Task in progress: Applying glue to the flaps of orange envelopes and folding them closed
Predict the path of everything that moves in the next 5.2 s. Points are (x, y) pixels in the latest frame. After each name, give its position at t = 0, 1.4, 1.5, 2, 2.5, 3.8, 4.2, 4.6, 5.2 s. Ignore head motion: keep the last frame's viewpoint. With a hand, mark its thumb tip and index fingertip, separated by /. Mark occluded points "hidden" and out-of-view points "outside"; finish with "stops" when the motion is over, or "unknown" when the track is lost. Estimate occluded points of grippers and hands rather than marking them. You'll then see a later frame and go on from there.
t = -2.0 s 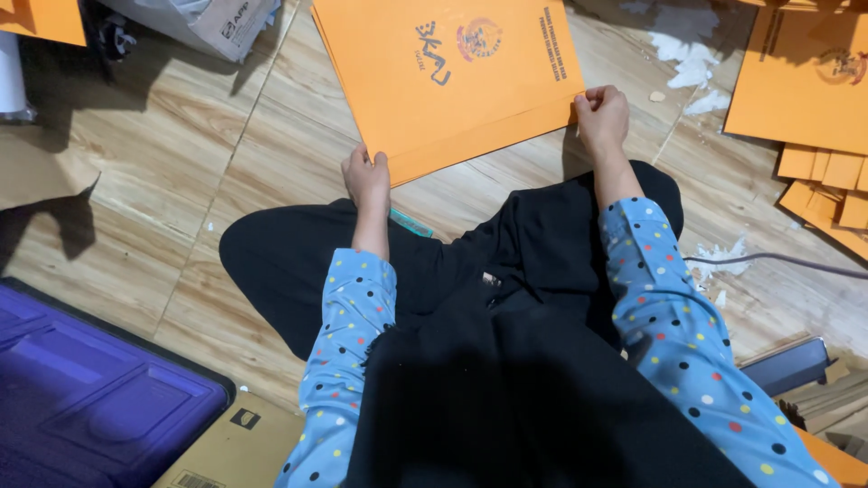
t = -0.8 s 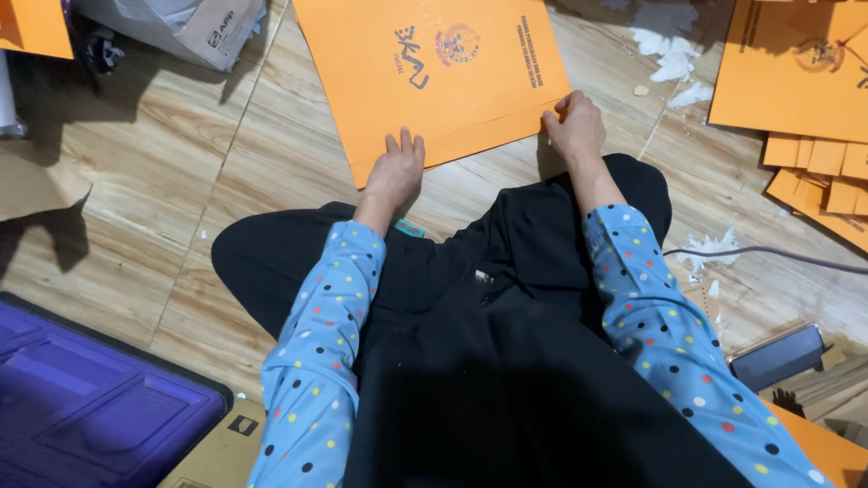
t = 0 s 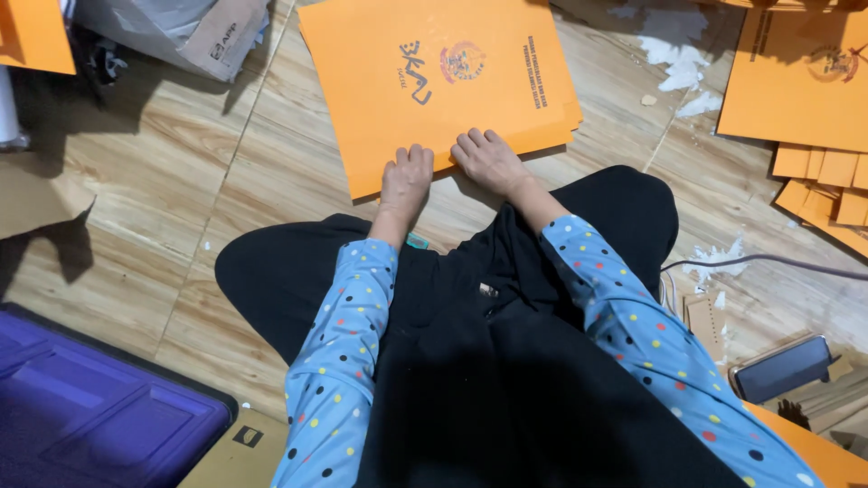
orange printed envelope: (441, 79) (437, 71) (438, 73) (447, 68) (447, 66) (448, 73) (443, 72) (402, 87) outside
small teal tool: (416, 241) (416, 241) (416, 241) (416, 241) (433, 221) (405, 187) (410, 216) (415, 245) (415, 245)
left hand: (418, 159)/(421, 164) (356, 176)/(331, 138) (356, 176)/(340, 129) (400, 166)/(396, 159) (404, 172)/(393, 166) (396, 172)/(392, 166) (434, 180)/(424, 155) (464, 157)/(461, 159) (430, 165)/(407, 133)
right hand: (459, 156)/(464, 155) (557, 128)/(571, 103) (558, 129)/(574, 104) (401, 234)/(412, 210) (445, 230)/(434, 210) (415, 196)/(420, 190) (400, 239)/(407, 239) (440, 207)/(454, 187) (635, 27)/(636, 28)

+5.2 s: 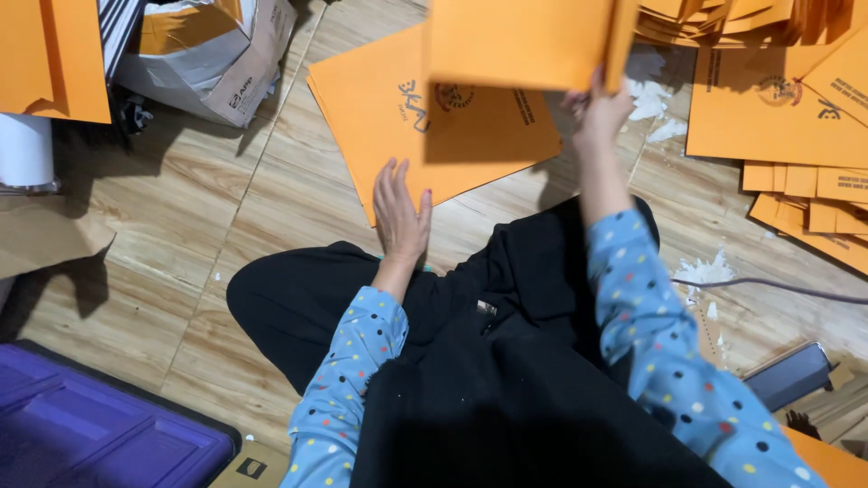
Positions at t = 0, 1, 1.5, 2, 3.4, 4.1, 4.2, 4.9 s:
small teal tool: (426, 268) (426, 268) (426, 268) (426, 268) (426, 268) (426, 268) (426, 268) (409, 175)
left hand: (426, 189)/(404, 162) (443, 200)/(437, 179) (435, 192)/(432, 186) (420, 184)/(423, 190) (379, 206)/(362, 187) (387, 205)/(379, 207) stops
right hand: (600, 65)/(601, 66) (494, 176)/(490, 155) (500, 164)/(498, 164) (464, 174)/(468, 174) (533, 137)/(533, 112) (447, 215)/(451, 198) (419, 272)/(416, 242) (422, 201)/(410, 176)

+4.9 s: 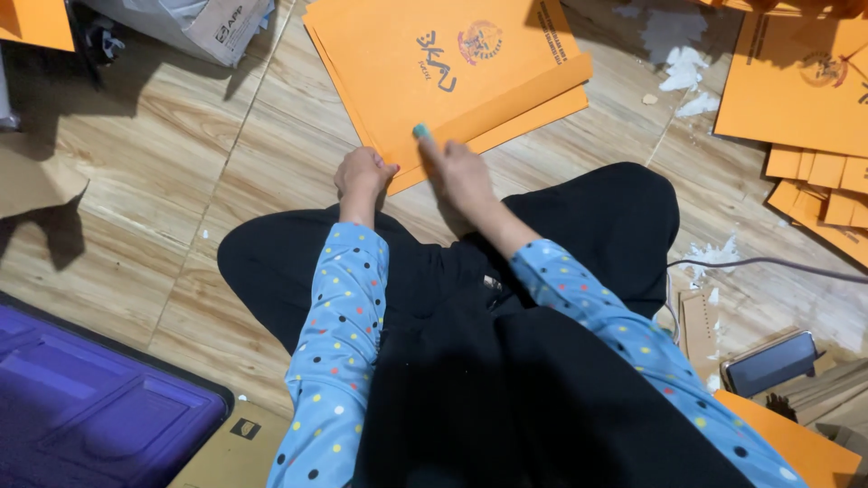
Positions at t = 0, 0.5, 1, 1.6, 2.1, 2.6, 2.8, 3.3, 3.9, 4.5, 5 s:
orange printed envelope: (454, 62) (450, 61) (453, 63) (419, 61) (461, 0) hidden hidden hidden hidden hidden hidden
orange printed envelope: hidden hidden hidden (522, 79) (522, 79) (522, 79) (443, 72) (442, 72) (443, 68) (442, 57) (439, 62)
small teal tool: (426, 141) (581, 55) (403, 182) (400, 227) stops
left hand: (396, 171)/(384, 173) (395, 170)/(373, 154) (390, 166)/(379, 155) (455, 155)/(443, 158) (461, 159)/(443, 124) (458, 176)/(446, 137) (452, 172)/(441, 140) (420, 155)/(425, 144) (424, 145)/(426, 154) (419, 155)/(401, 132) (373, 168)/(345, 149)
right hand: (430, 167)/(419, 139) (584, 87)/(587, 60) (418, 195)/(411, 190) (434, 210)/(450, 189) (572, 109)/(569, 90) (639, 51)/(632, 57) (585, 95)/(579, 99) (560, 107)/(577, 103) (462, 139)/(471, 141) (481, 133)/(482, 123) (557, 114)/(571, 88)

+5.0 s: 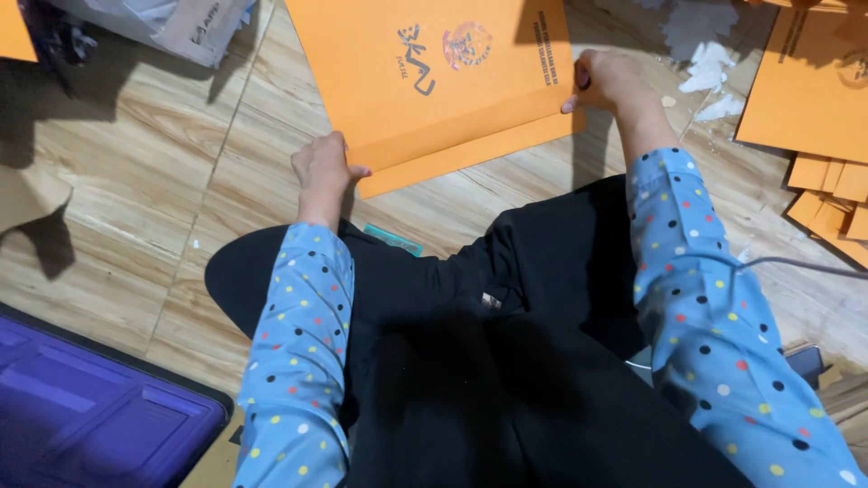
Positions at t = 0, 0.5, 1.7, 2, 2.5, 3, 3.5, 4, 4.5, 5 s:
orange printed envelope: (439, 60) (448, 59) (449, 59) (449, 59) (448, 66) (421, 63) (452, 3) outside (705, 14) (705, 14)
orange printed envelope: hidden hidden hidden hidden hidden (529, 99) (529, 99) (529, 99) (448, 70) (452, 72)
small teal tool: (393, 240) (393, 240) (549, 93) (581, 80) (384, 229) (424, 252) stops
left hand: (370, 171)/(341, 150) (372, 167)/(361, 164) (378, 169)/(362, 173) (378, 171)/(357, 135) (379, 170)/(371, 146) (448, 168)/(434, 162) (475, 199)/(461, 154) (447, 191)/(434, 157) (444, 174)/(435, 149) (421, 162)/(434, 158)
right hand: (566, 114)/(583, 85) (508, 156)/(517, 128) (562, 104)/(559, 93) (583, 92)/(587, 86) (404, 231)/(395, 219) (429, 219)/(450, 186) (555, 133)/(562, 110) (710, 19)/(704, 9) (596, 108)/(592, 112) (601, 105)/(600, 98)

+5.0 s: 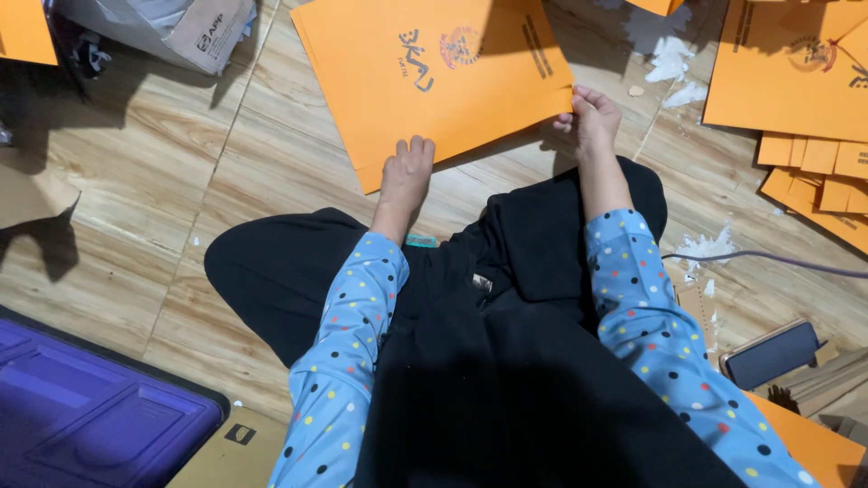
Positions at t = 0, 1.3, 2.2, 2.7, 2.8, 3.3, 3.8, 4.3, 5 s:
small teal tool: (420, 241) (420, 241) (420, 241) (420, 241) (420, 241) (420, 241) (390, 231) (413, 147) (566, 84)
left hand: (410, 157)/(421, 152) (424, 154)/(415, 141) (420, 153)/(410, 137) (378, 165)/(351, 158) (375, 166)/(346, 164) (370, 166)/(334, 151) (378, 158)/(368, 151) (376, 160)/(354, 152) (379, 159)/(365, 139)
right hand: (574, 95)/(573, 90) (465, 133)/(468, 131) (472, 135)/(473, 124) (541, 115)/(554, 98) (546, 113)/(556, 82) (558, 103)/(601, 70) (404, 242)/(398, 224) (420, 162)/(423, 150) (562, 99)/(579, 94)

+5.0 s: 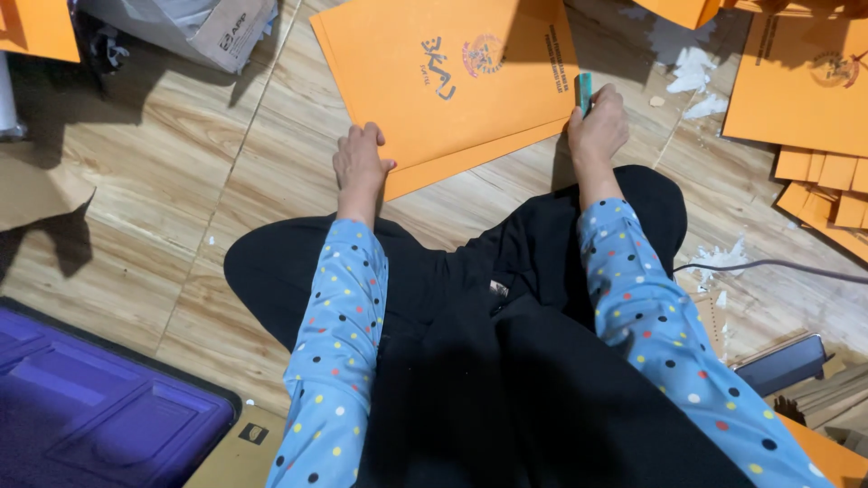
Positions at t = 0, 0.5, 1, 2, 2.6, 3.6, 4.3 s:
orange printed envelope: (454, 70) (455, 78) (452, 75) (382, 91) (404, 73) (410, 41) (403, 41)
small teal tool: (585, 95) (377, 184) (402, 241) (425, 248) stops
left hand: (393, 163)/(379, 142) (368, 151)/(377, 154) (382, 158)/(375, 152) (433, 206)/(427, 205) (361, 149)/(324, 132) (352, 133)/(341, 120) (348, 133)/(338, 124)
right hand: (578, 108)/(596, 104) (388, 193)/(388, 190) (421, 253)/(404, 232) (443, 197)/(447, 188) (491, 169)/(488, 154) (501, 150)/(505, 143) (499, 149)/(503, 147)

